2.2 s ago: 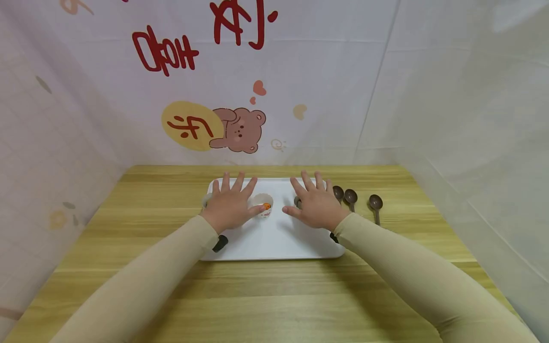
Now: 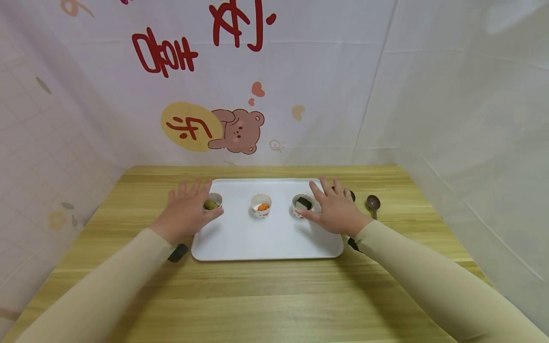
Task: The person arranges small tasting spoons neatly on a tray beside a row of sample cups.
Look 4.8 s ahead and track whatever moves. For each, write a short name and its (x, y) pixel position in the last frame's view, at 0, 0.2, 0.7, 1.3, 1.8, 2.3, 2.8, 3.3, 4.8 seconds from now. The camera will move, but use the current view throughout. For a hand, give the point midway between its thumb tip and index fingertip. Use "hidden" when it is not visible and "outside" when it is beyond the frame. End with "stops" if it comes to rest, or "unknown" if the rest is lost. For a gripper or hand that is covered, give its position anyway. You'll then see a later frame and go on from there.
left hand: (217, 195) (211, 197) (199, 209) (196, 226) (200, 233) (200, 235) stops

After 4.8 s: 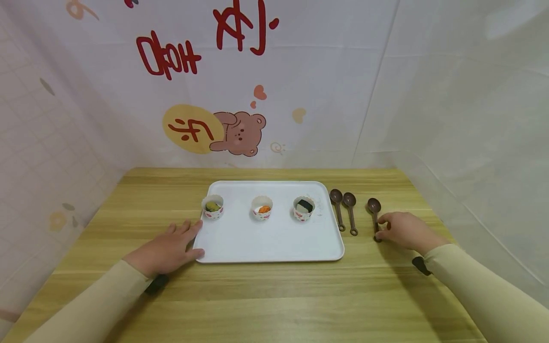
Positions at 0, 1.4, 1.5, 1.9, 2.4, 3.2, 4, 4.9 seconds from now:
brown plastic spoon: (375, 214) (373, 213) (372, 213) (371, 212) (367, 213) (366, 213) (367, 201) (339, 187)
right hand: (380, 231) (380, 233) (380, 232) (380, 232) (381, 230) (382, 235) (380, 225) (350, 214)

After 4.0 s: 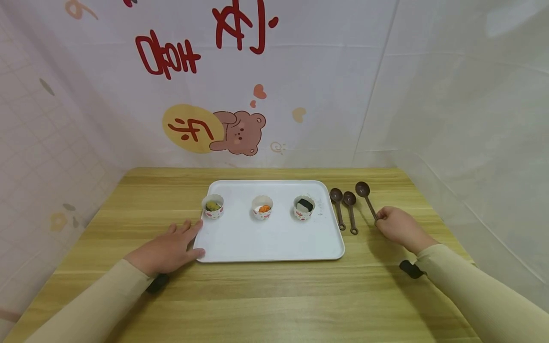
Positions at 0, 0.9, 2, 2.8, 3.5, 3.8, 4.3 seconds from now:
brown plastic spoon: (367, 200) (339, 186) (273, 196) (247, 207) (242, 214) stops
right hand: (380, 224) (351, 213) (284, 224) (255, 234) (247, 240) (245, 241) (243, 242)

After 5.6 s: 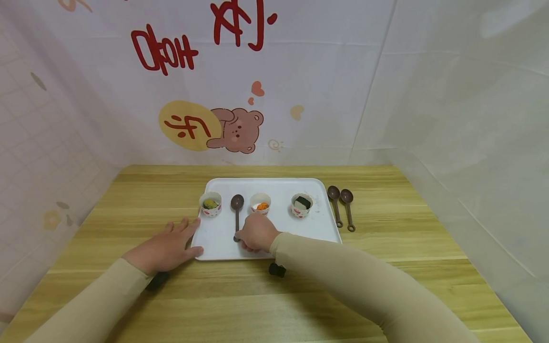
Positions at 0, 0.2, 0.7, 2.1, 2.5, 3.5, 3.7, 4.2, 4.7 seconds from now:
right hand: (240, 244) (240, 244) (239, 244) (253, 215) (262, 210) (282, 204) (286, 204) unknown

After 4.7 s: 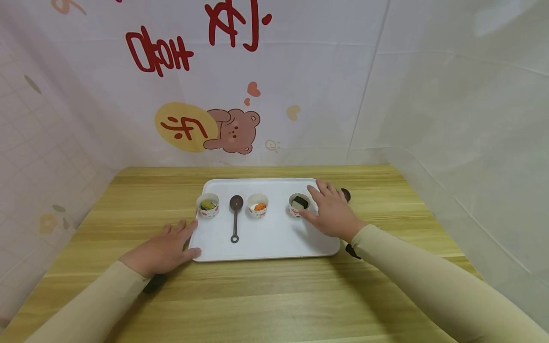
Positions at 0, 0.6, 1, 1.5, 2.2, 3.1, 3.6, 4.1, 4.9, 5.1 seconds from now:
right hand: (305, 200) (323, 198) (336, 198) (344, 203) (352, 212) (351, 226) stops

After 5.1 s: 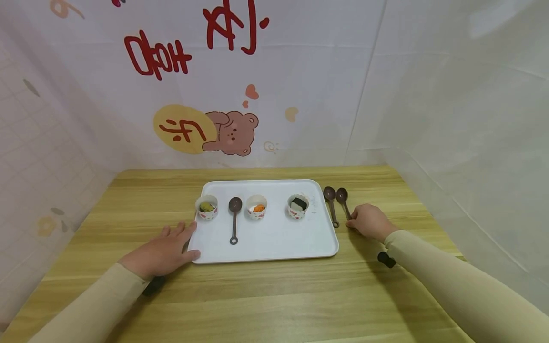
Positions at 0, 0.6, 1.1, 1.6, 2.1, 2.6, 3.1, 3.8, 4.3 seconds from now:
brown plastic spoon: (345, 205) (345, 203) (344, 199) (341, 195) (338, 192) (329, 191) (318, 193) (303, 197) (292, 201)
right hand: (351, 227) (350, 227) (349, 224) (346, 221) (341, 217) (333, 219) (322, 221) (307, 227) (296, 231)

